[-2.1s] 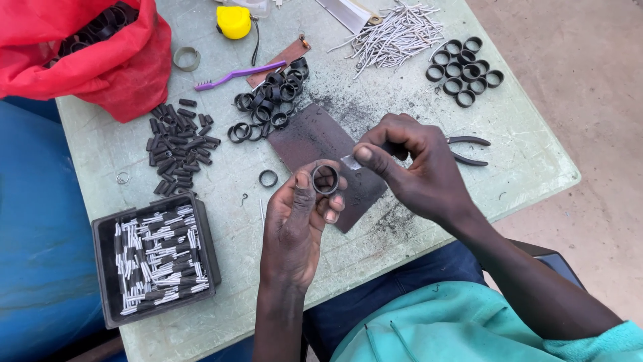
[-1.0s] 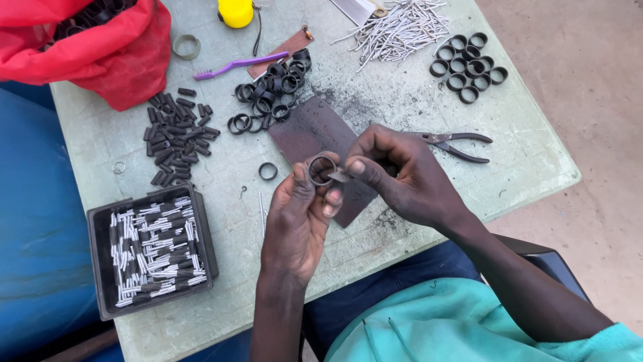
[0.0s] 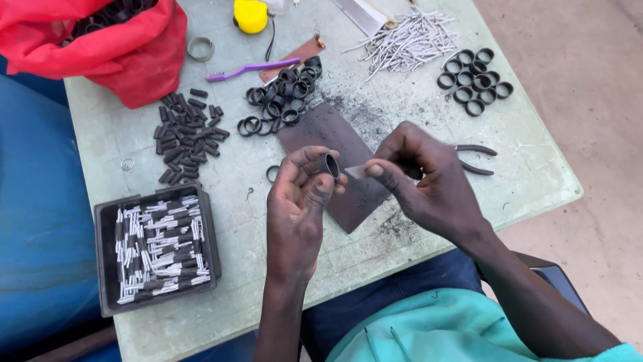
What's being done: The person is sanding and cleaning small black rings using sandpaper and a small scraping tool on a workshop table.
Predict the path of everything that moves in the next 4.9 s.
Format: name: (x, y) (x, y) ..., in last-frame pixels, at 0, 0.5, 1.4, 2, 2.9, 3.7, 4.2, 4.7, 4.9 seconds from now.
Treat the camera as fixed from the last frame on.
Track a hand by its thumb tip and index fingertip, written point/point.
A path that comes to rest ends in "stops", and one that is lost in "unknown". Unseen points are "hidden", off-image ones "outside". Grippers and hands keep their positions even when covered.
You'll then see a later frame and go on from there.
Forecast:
black ring: (331, 166) (342, 174) (339, 185) (337, 175) (331, 178) (339, 191) (337, 188) (333, 180) (333, 178)
small metal blade: (357, 171) (361, 177) (352, 167) (351, 177) (346, 178) (353, 149) (348, 168) (368, 153) (376, 148)
left hand: (327, 174)/(328, 152) (353, 183)/(336, 153) (327, 186)/(347, 174) (337, 182)/(337, 161) (333, 183)/(337, 163) (326, 188)/(352, 194) (329, 190)/(343, 186) (336, 193)/(333, 164) (330, 187)/(333, 163)
right hand: (365, 168)/(373, 168) (367, 175)/(362, 171) (356, 167)/(361, 161) (351, 174)/(355, 175) (345, 176)/(348, 174) (362, 149)/(362, 139) (344, 163)/(349, 165) (351, 179)/(355, 178) (376, 145)/(377, 134)

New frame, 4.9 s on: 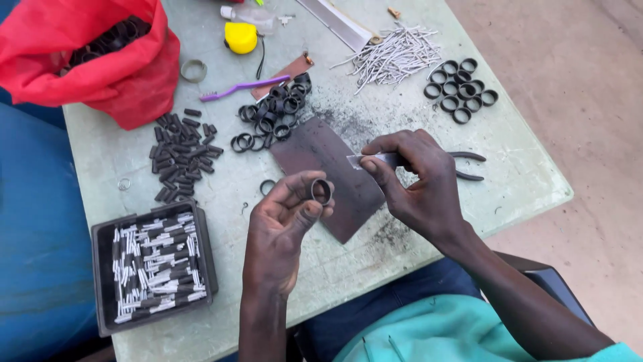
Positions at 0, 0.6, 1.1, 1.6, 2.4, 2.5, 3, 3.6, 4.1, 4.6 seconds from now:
black ring: (320, 191) (341, 190) (473, 68) (448, 85) stops
small metal blade: (360, 161) (365, 191) (370, 146) (372, 121) (377, 128) stops
black ring: hidden hidden hidden hidden (344, 120) (350, 168) (323, 145) (351, 186) (360, 195) (365, 196)
left hand: (318, 200)/(321, 175) (341, 201)/(350, 197) (309, 187)/(308, 196) (349, 203)/(323, 169) (351, 211)/(325, 175) (350, 211)/(321, 172) (354, 217)/(319, 171) (355, 216)/(320, 171) (354, 214)/(318, 169) (353, 212)/(318, 168)
right hand: (360, 158)/(362, 147) (353, 197)/(340, 177) (467, 78)/(468, 61) (380, 123)/(378, 106) (346, 129)/(350, 121) (351, 175)/(343, 153) (316, 152)/(317, 138) (345, 193)/(346, 179) (357, 201)/(350, 186) (359, 203)/(354, 187)

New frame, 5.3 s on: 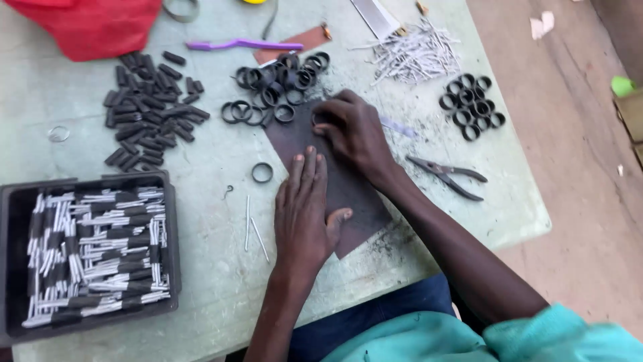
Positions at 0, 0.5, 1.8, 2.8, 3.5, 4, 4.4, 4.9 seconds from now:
black ring: (320, 120) (320, 122) (320, 124) (342, 161) (356, 195) (345, 172) (347, 177) (320, 130)
right hand: (309, 124)/(311, 110) (312, 125)/(314, 111) (315, 126)/(313, 112) (357, 168)/(337, 154) (357, 201)/(351, 195) (359, 193)/(343, 163) (361, 192)/(341, 171) (322, 147)/(319, 136)

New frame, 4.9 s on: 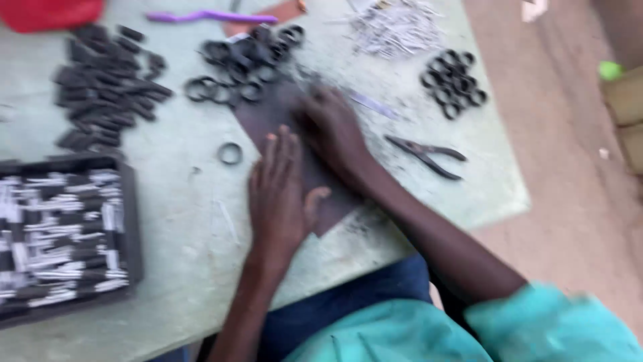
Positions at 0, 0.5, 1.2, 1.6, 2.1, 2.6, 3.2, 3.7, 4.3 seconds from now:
black ring: (298, 107) (325, 166) (287, 101) (296, 110) (290, 102) (319, 144) (322, 134) (316, 145) (305, 126)
left hand: (328, 195)/(295, 139) (329, 192)/(295, 137) (330, 209)/(295, 143) (325, 203)/(290, 138) (326, 203)/(297, 141) (329, 209)/(296, 143) (329, 204)/(295, 141) (329, 201)/(296, 137) (333, 211)/(299, 147)
right hand: (301, 124)/(297, 112) (328, 136)/(321, 134) (284, 98)/(289, 106) (301, 112)/(305, 117) (294, 109)/(295, 107) (325, 152)/(317, 144) (319, 153)/(311, 133) (311, 128)/(306, 125) (309, 133)/(306, 127)

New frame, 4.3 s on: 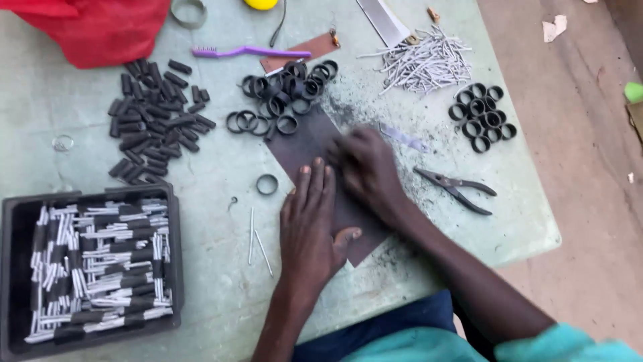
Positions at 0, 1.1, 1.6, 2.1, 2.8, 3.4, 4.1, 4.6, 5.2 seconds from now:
black ring: (337, 151) (359, 180) (362, 144) (357, 172) (372, 189) (325, 122) (380, 195) (357, 146) (335, 131)
left hand: (361, 236)/(330, 172) (358, 233)/(327, 169) (359, 226)/(328, 164) (360, 228)/(328, 164) (360, 222)/(331, 163) (359, 228)/(329, 166) (360, 214)/(333, 159) (362, 223)/(331, 162) (366, 224)/(335, 163)
right hand: (340, 158)/(338, 152) (364, 190)/(356, 176) (362, 132)/(357, 140) (357, 175)/(353, 177) (379, 199)/(369, 188) (324, 129)/(326, 130) (390, 205)/(381, 201) (378, 141)/(370, 105) (344, 139)/(342, 133)

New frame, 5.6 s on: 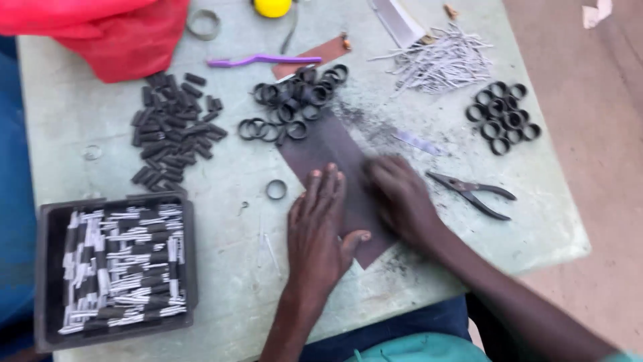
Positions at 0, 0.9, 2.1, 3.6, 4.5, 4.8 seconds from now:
small metal blade: (417, 143) hidden (408, 169) (370, 198) stops
black ring: (370, 175) (384, 153) (365, 188) (379, 195) stops
left hand: (369, 238)/(341, 178) (373, 207)/(346, 161) (364, 197)/(358, 170) (375, 198)/(379, 175) (367, 194)/(370, 166) (377, 204)/(379, 173)
right hand: (374, 190)/(366, 185) (376, 159)/(388, 138) (413, 160)/(408, 157) (376, 198)/(375, 199) stops

